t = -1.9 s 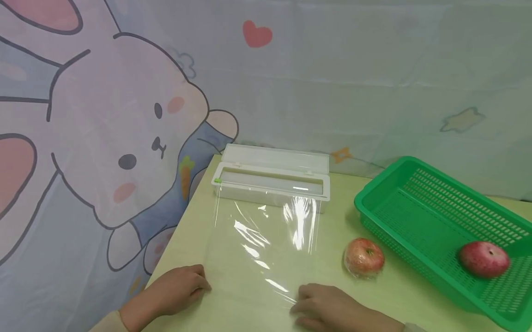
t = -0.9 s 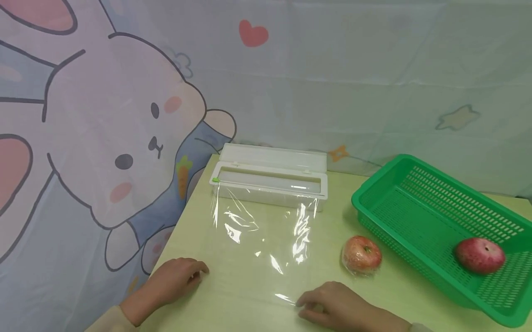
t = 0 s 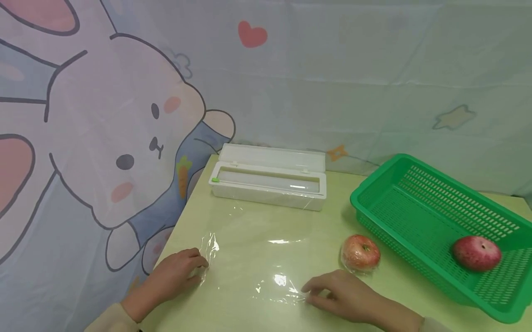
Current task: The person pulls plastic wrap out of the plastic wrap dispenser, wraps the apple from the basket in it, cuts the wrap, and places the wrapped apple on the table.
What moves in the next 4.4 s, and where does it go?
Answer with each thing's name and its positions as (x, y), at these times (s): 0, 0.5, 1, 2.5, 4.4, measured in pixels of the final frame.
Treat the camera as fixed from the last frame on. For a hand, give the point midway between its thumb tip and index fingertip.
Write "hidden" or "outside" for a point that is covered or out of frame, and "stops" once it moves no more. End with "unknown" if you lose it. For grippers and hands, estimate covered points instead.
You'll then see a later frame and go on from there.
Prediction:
pinkish-red apple: (477, 254) (477, 254) (477, 254) (477, 254) (472, 238)
left hand: (216, 263) (238, 244) (261, 224) (291, 229) (290, 234)
right hand: (310, 286) (318, 257) (332, 234) (445, 210) (465, 230)

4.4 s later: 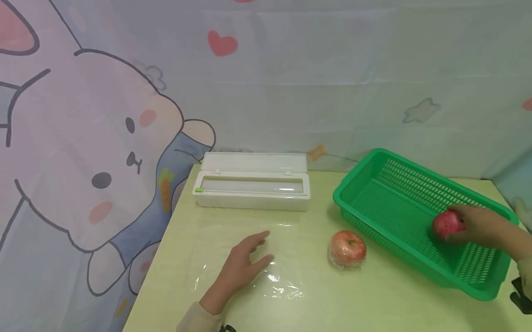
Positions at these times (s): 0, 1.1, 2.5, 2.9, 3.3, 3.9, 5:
pinkish-red apple: (450, 226) (373, 209) (301, 235) (293, 238) (290, 239) (284, 241) (277, 233)
right hand: (443, 219) (369, 205) (304, 228) (296, 228) (292, 230) (287, 230) (289, 219)

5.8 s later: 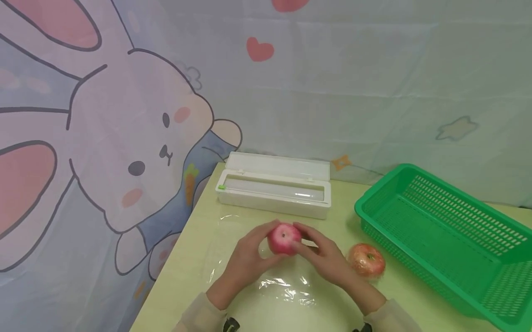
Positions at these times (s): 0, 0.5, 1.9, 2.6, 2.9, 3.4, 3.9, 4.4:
pinkish-red apple: (284, 240) (270, 241) (261, 243) stops
left hand: (289, 233) (276, 236) (267, 236) (239, 263) (234, 278) (231, 280) (231, 278) (231, 270)
right hand: (297, 228) (283, 233) (273, 237) (298, 280) (302, 293) (307, 287) stops

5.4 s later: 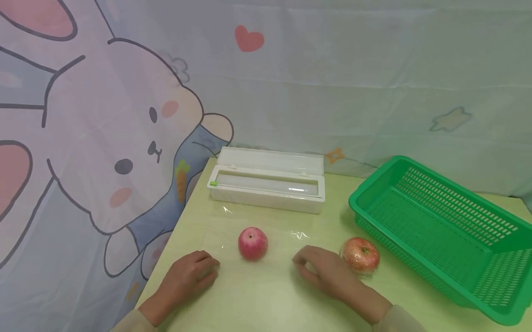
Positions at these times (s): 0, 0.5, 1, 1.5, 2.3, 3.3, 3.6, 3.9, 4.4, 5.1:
left hand: (228, 261) (232, 260) (229, 257) (227, 254) (223, 244) (227, 235) (232, 229) (238, 220) (262, 238) (263, 234)
right hand: (303, 258) (298, 243) (300, 243) (301, 241) (304, 239) (309, 243) stops

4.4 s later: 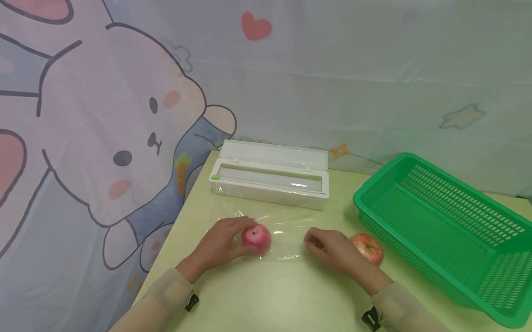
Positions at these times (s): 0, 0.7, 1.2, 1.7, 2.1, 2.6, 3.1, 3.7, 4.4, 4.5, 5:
pinkish-red apple: (257, 239) (257, 240) (259, 240) (258, 240) (258, 241) (259, 241) (259, 240) (260, 236) (263, 228) (262, 227) (263, 221)
clear plastic wrap sheet: (264, 229) (265, 229) (265, 229) (264, 228) (264, 229) (265, 229) (264, 228) (264, 224) (265, 219) (265, 218) (265, 215)
left hand: (263, 234) (265, 230) (265, 230) (264, 230) (264, 230) (264, 231) (260, 239) (264, 234) (268, 222) (269, 222) (268, 217)
right hand: (311, 238) (314, 240) (300, 230) (279, 241) (275, 241) (274, 244) (273, 241) (275, 232) (276, 223) (276, 222) (276, 216)

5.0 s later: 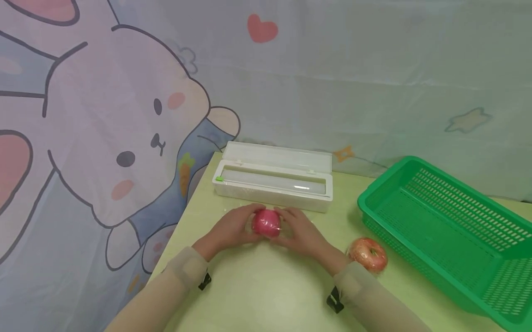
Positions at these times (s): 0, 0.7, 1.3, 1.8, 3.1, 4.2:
pinkish-red apple: (267, 223) (267, 217) (268, 213) (268, 214) (270, 207) (269, 196)
clear plastic wrap sheet: (269, 217) (269, 212) (268, 209) (269, 210) (270, 205) (269, 193)
left hand: (272, 219) (274, 213) (275, 207) (274, 209) (276, 205) (277, 194)
right hand: (280, 219) (276, 213) (275, 208) (276, 206) (287, 201) (280, 198)

